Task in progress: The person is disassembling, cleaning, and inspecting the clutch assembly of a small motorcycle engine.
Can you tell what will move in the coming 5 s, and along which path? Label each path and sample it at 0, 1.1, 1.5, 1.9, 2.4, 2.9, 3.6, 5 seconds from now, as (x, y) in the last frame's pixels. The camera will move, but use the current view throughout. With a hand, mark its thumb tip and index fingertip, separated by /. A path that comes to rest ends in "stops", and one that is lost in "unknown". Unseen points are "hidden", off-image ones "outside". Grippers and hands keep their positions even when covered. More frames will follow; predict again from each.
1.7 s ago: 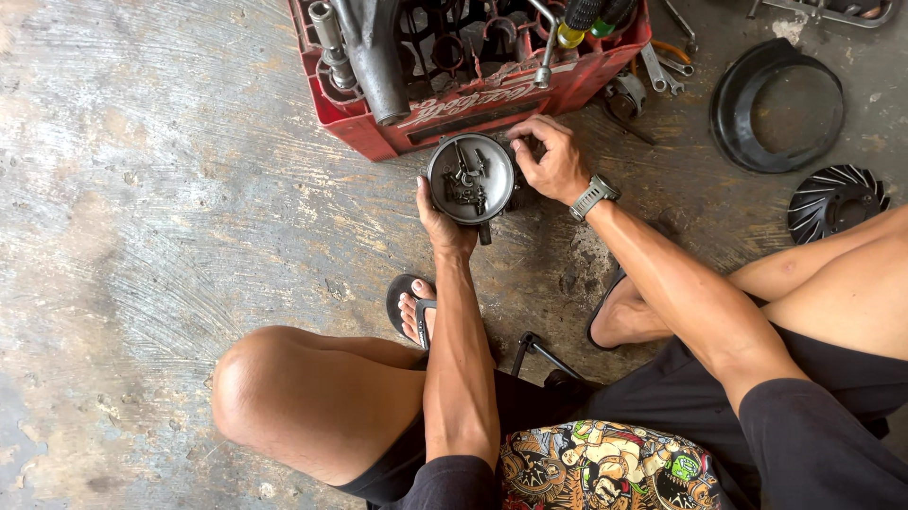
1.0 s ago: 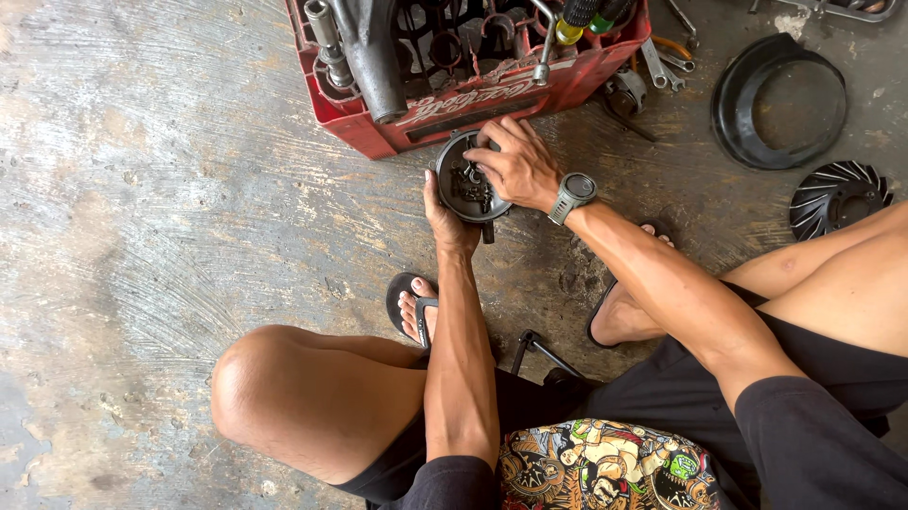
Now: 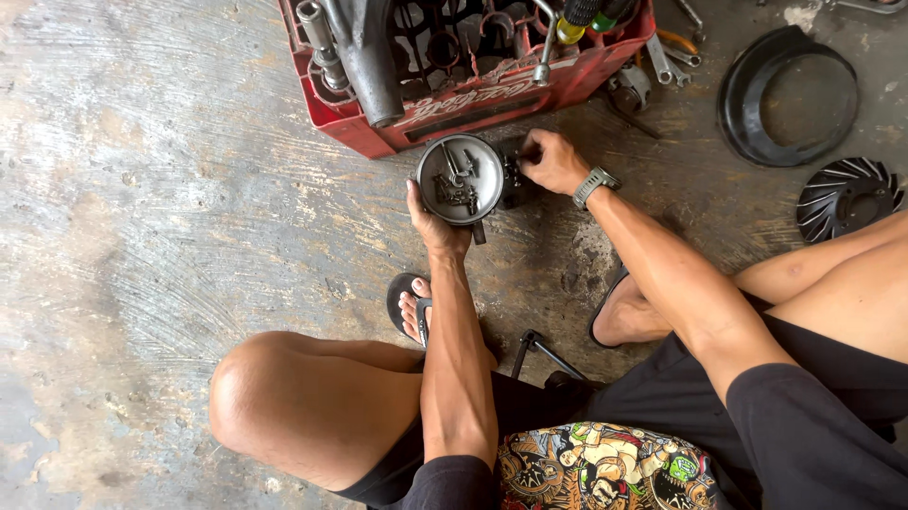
left hand: (407, 180)/(435, 159) (415, 183)/(440, 164) (419, 177)/(449, 155) (419, 174)/(452, 152) (422, 174)/(451, 153) (422, 174)/(453, 152) (425, 171)/(458, 152) (401, 180)/(428, 157)
right hand: (518, 163)/(519, 153) (524, 144)/(511, 142) (474, 151)/(463, 151) (464, 185)/(464, 174) (459, 169)/(462, 168) (456, 176)/(460, 168) (455, 169)/(463, 166) (514, 145)/(520, 140)

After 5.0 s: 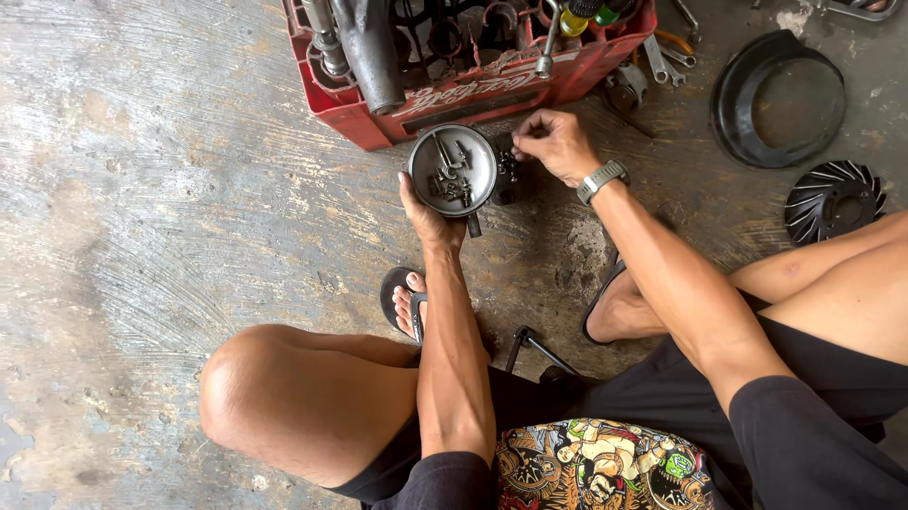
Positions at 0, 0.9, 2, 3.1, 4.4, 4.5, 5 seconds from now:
round metal cover holding bolts: (453, 170) (451, 175) (473, 169) (498, 164) (492, 153) stops
left hand: (398, 172)/(426, 151) (400, 176)/(427, 156) (438, 161)/(464, 150) (477, 160)/(480, 149) (470, 150)/(472, 154) (472, 150)/(473, 153) (452, 153)/(463, 143)
right hand: (513, 140)/(519, 135) (522, 148)/(516, 141) (489, 159)/(469, 148) (490, 152)/(482, 143) (485, 159)/(483, 150) (484, 158)/(482, 151) (493, 149)/(485, 138)

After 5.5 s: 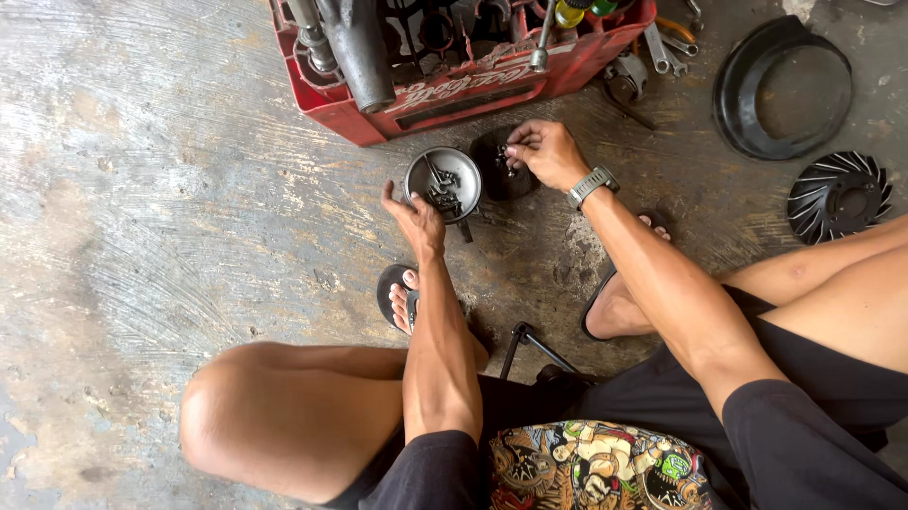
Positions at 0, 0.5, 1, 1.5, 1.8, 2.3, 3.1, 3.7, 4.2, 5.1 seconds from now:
left hand: (410, 193)/(386, 179) (415, 194)/(399, 183) (417, 195)/(403, 186) (407, 193)/(398, 182) (410, 196)/(402, 181) (409, 198)/(404, 181) (412, 198)/(409, 184) (417, 201)/(428, 203) (435, 193)/(428, 192) (491, 187)/(492, 183)
right hand: (509, 150)/(508, 143) (489, 170)/(493, 168) (494, 170)/(495, 169) (464, 166)/(455, 168) (449, 177)/(442, 176) (450, 177)/(449, 177) (437, 200)/(435, 191) (433, 184)/(430, 179) (502, 150)/(498, 130) (525, 162)/(521, 149)

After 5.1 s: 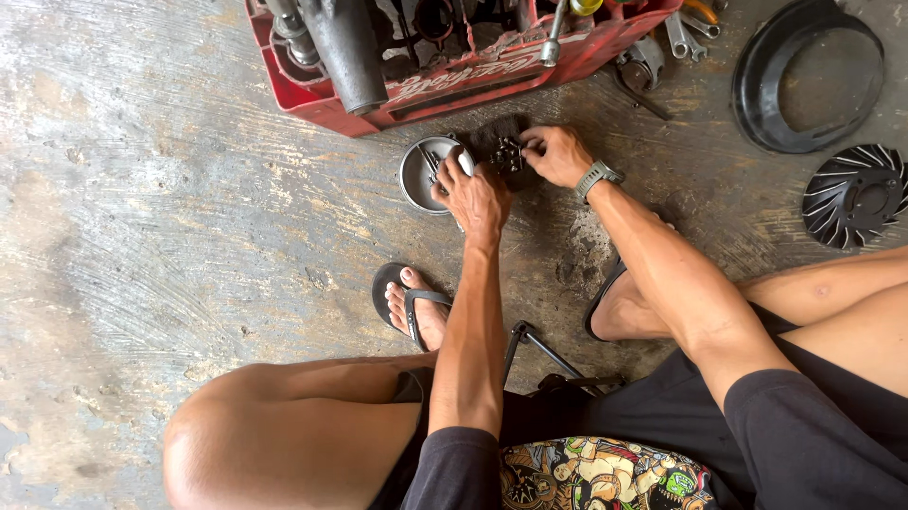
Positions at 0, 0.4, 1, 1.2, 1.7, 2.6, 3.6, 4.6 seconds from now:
left hand: (488, 182)/(489, 178) (399, 174)/(402, 168) (425, 191)/(423, 184) (428, 193)/(426, 184) (429, 193)/(428, 183) (434, 192)/(427, 185) (440, 187)/(434, 184) (505, 176)/(497, 173)
right hand: (526, 153)/(521, 139) (499, 139)/(485, 132) (453, 180)/(451, 177) (452, 180)/(453, 178) (458, 177)/(453, 178) (452, 182)/(452, 180) (449, 182)/(452, 180) (522, 157)/(524, 151)

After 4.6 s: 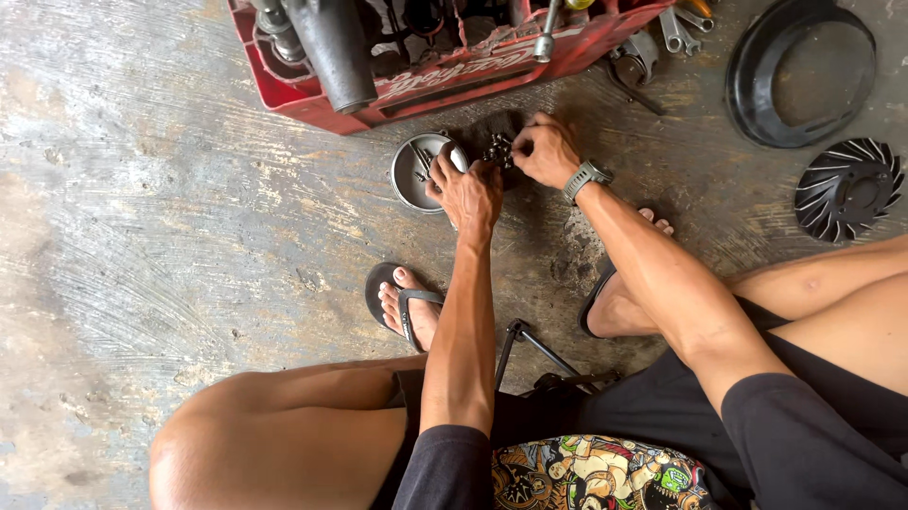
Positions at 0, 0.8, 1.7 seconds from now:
left hand: (496, 173)/(488, 170) (398, 176)/(399, 171) (421, 196)/(417, 188)
right hand: (514, 154)/(515, 148) (466, 163)/(462, 161) (443, 180)/(450, 177)

